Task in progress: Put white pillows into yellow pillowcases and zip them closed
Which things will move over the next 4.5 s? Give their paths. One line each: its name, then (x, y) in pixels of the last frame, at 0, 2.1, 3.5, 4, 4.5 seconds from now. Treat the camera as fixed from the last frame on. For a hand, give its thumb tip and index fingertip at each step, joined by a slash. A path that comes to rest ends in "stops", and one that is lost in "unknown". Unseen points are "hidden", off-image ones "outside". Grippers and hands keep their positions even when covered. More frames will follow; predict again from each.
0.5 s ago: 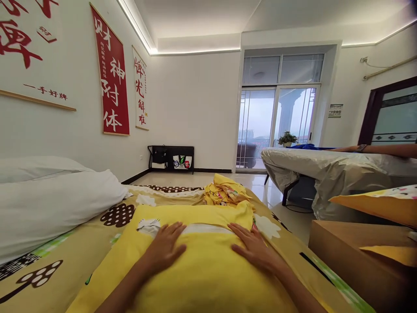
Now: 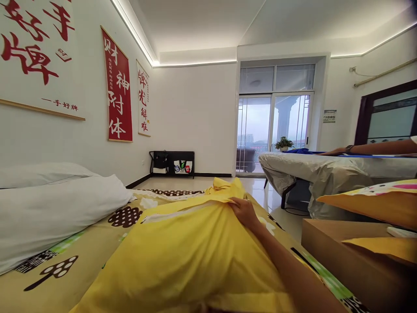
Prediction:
pillow in yellow pillowcase: (192, 252) (184, 260) (179, 263) (171, 239) (169, 235)
right hand: (230, 203)/(226, 206) (248, 220)/(246, 214) (222, 233)/(225, 229) (235, 221)/(229, 220) (236, 221)/(228, 218)

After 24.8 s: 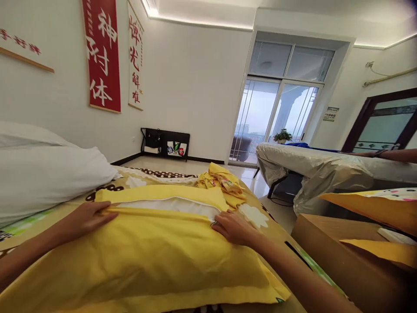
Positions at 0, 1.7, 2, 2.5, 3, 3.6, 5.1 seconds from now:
pillow in yellow pillowcase: (153, 243) (189, 264) (187, 263) (191, 268) (192, 264) (186, 251) (196, 235)
left hand: (107, 208)/(100, 220) (192, 224)/(182, 235) (168, 224)/(152, 242) (162, 227)/(148, 242) (157, 222)/(141, 239) (247, 248)/(237, 245) (248, 234)/(243, 245)
right hand: (217, 223)/(223, 226) (206, 227)/(215, 239) (221, 241)/(237, 258) (240, 244)/(244, 256) (269, 250)/(261, 245) (253, 247)/(247, 239) (262, 251)/(261, 247)

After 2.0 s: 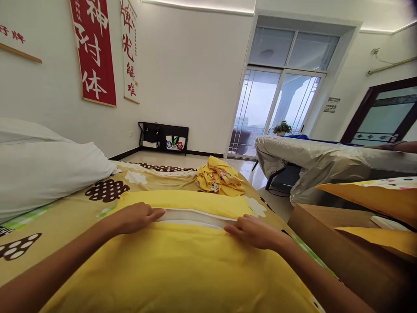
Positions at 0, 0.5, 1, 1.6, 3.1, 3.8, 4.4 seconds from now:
pillow in yellow pillowcase: (186, 252) (191, 257) (191, 253) (186, 241) (195, 226) (189, 230) (184, 229)
left hand: (167, 216)/(152, 233) (161, 218)/(148, 234) (156, 214)/(141, 230) (245, 237)/(234, 234) (245, 224)/(241, 234) (254, 236)/(252, 240) (259, 241)/(259, 240)
right hand: (219, 231)/(234, 246) (237, 234)/(241, 245) (266, 239)/(258, 234) (250, 236)/(244, 229) (259, 240)/(257, 236) (263, 241)/(265, 241) (262, 241)/(269, 240)

